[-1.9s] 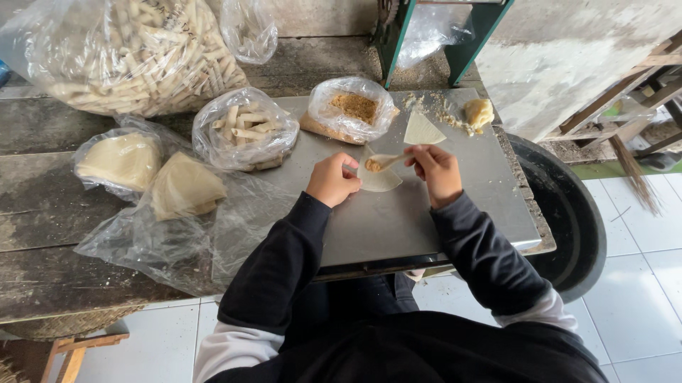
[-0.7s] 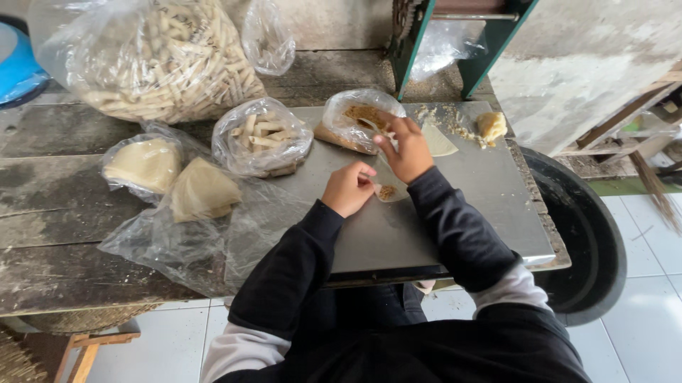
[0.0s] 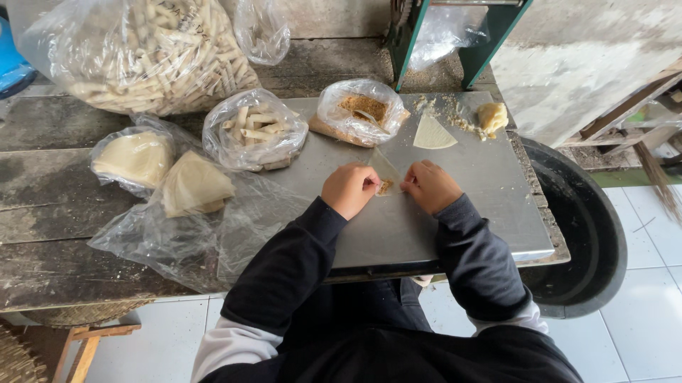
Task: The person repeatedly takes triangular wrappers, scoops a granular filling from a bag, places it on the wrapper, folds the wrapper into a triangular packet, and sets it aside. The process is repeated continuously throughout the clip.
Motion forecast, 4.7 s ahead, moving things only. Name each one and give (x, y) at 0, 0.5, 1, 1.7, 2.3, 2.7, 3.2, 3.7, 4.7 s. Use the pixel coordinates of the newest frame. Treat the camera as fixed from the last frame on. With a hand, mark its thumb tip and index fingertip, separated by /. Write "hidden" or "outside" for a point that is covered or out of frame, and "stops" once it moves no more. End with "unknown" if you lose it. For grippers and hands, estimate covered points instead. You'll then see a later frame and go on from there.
thin triangular wrapper: (386, 178) (384, 178) (381, 175) (380, 180) (381, 175) (379, 170) (376, 171) (379, 171) (383, 160)
left hand: (377, 185)/(374, 184) (379, 198)/(376, 186) (380, 193)/(374, 187) (377, 180)/(373, 178) (381, 180)/(375, 178) (376, 171)/(369, 170) (373, 167)/(368, 170) (376, 174)/(371, 171) (372, 164)/(371, 159)
right hand: (403, 184)/(413, 180) (399, 188)/(410, 184) (385, 189)/(384, 180) (385, 183)/(390, 178) (384, 182)/(392, 175) (383, 170)/(390, 167) (381, 172)/(386, 168) (383, 172)/(386, 167) (403, 164)/(380, 157)

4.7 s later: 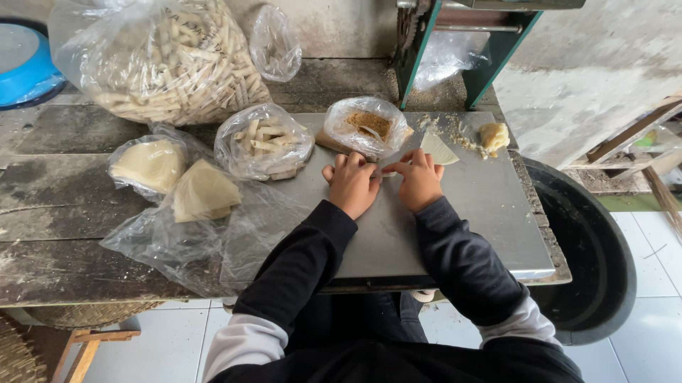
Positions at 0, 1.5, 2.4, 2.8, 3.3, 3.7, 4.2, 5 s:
small wooden spoon: (371, 132) (371, 132) (391, 123) (395, 140) (387, 189) (387, 204) (384, 126) (376, 131)
thin triangular wrapper: (438, 150) (390, 191) (382, 193) stops
left hand: (376, 179)/(375, 173) (382, 194)/(360, 189) (370, 191)/(361, 179) (366, 197)/(359, 181) (360, 200)/(355, 182) (362, 200)/(356, 181) (362, 197)/(360, 182) (375, 199)/(368, 182)
right hand: (407, 179)/(385, 172) (383, 159)/(399, 140) (410, 114)/(400, 115) (426, 135)/(416, 135) (412, 192)/(405, 186) (417, 222)/(404, 211) (399, 140)/(398, 131) (398, 202)/(405, 198)

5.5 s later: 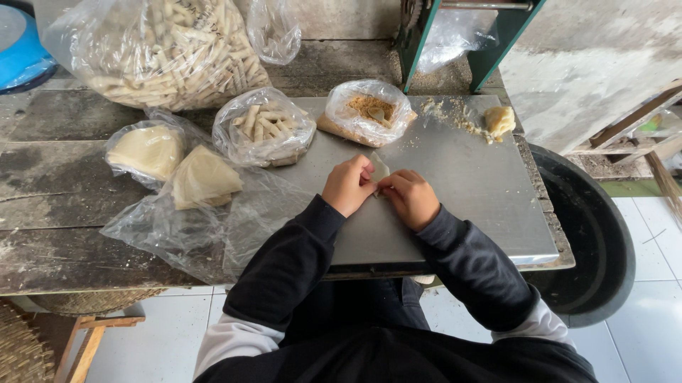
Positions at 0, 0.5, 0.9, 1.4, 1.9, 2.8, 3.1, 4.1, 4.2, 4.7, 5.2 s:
thin triangular wrapper: (379, 177) (379, 176) (380, 180) (379, 175) (378, 179) (373, 170) (376, 171) (375, 163) (375, 165) (355, 133) hidden
left hand: (376, 184)/(370, 170) (380, 190)/(374, 188) (381, 184)/(371, 178) (378, 186)/(371, 186) (376, 183)/(371, 181) (372, 168)/(366, 169) (372, 176)/(370, 171) (363, 175)/(367, 168) (362, 174)/(368, 161) (348, 138)/(341, 137) (268, 233)/(273, 208)
right hand: (386, 190)/(382, 184) (383, 200)/(382, 186) (380, 186)/(383, 181) (385, 187)/(388, 182) (383, 182)/(386, 178) (381, 168)/(385, 165) (384, 176)/(385, 168) (397, 175)/(376, 155) (401, 175)/(377, 159) (413, 159)/(392, 135) (394, 166)/(387, 153)

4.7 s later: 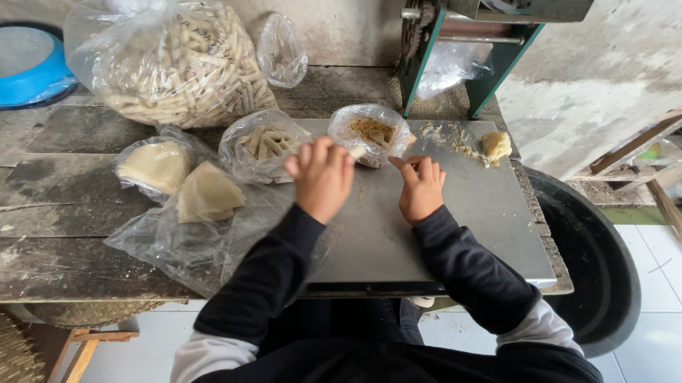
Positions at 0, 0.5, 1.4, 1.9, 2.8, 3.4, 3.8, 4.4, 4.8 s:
clear plastic bag of wrappers: (206, 221) (206, 221) (211, 224) (210, 223) (201, 208) (204, 217) (209, 222) (198, 213) (198, 213)
stack of triangular wrappers: hidden hidden hidden hidden hidden (226, 198) (370, 273) (371, 148) (360, 169)
left hand: (349, 158)/(342, 157) (267, 249)/(273, 224) (230, 260)/(234, 257) (198, 252)/(202, 247) (182, 236)/(191, 232) (219, 249)/(225, 245) (235, 235)/(231, 225) (338, 141)/(346, 184) (328, 151)/(369, 163)
right hand: (412, 181)/(392, 156) (393, 187)/(387, 173) (285, 273)/(277, 270) (295, 269)/(258, 271) (206, 202)/(205, 176) (223, 230)/(214, 209) (372, 261)/(354, 258) (380, 137)/(378, 131) (392, 188)/(371, 180)

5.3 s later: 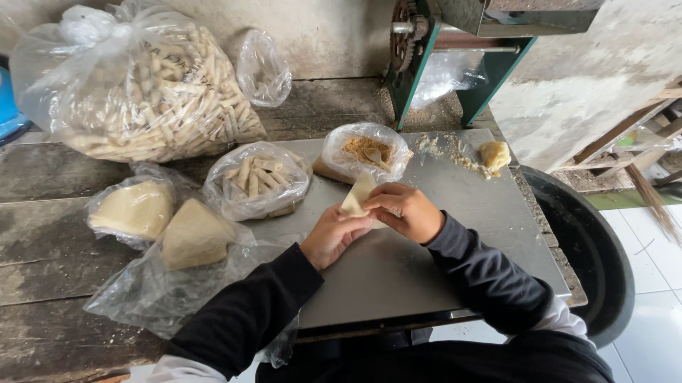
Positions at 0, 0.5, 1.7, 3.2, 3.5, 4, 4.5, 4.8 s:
stack of triangular wrappers: (360, 202) (372, 228) (368, 220) (367, 219) (367, 221) (368, 220) (377, 228) (381, 228)
thin triangular wrapper: hidden (389, 196) (432, 167) stops
left hand: (361, 217)/(371, 206) (358, 217)/(374, 220) (349, 216)/(367, 215) (361, 224)/(372, 217) (362, 224)/(373, 218) (365, 224)/(374, 218) (357, 218)/(381, 213) (366, 224)/(384, 214)
right hand: (373, 215)/(364, 204) (396, 194)/(394, 194) (438, 183)/(422, 177) (392, 243)/(380, 224) (391, 234)/(385, 225) (392, 223)/(384, 221) (387, 217)/(381, 207) (389, 218)/(379, 212)

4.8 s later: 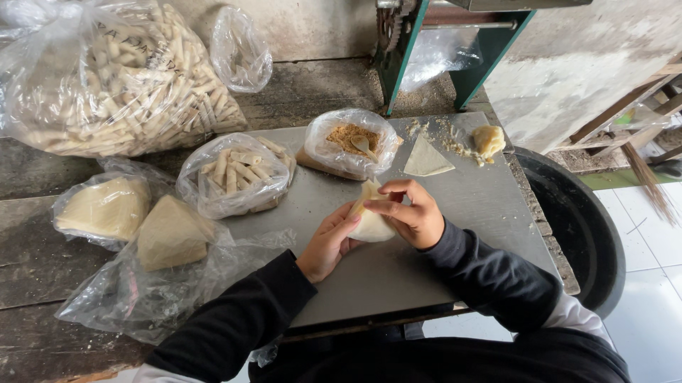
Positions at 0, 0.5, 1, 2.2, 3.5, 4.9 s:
thin triangular wrapper: hidden hidden (364, 192) (457, 131) (431, 165) hidden
left hand: (356, 216)/(375, 204) (358, 217)/(367, 207) (351, 208)/(360, 200) (348, 214)/(362, 205) (354, 221)/(374, 209) (359, 229)/(370, 210)
right hand: (379, 209)/(367, 203) (379, 217)/(372, 212) (358, 239)/(362, 215) (455, 146)/(451, 139) (375, 241)/(368, 223) (430, 174)/(421, 165)

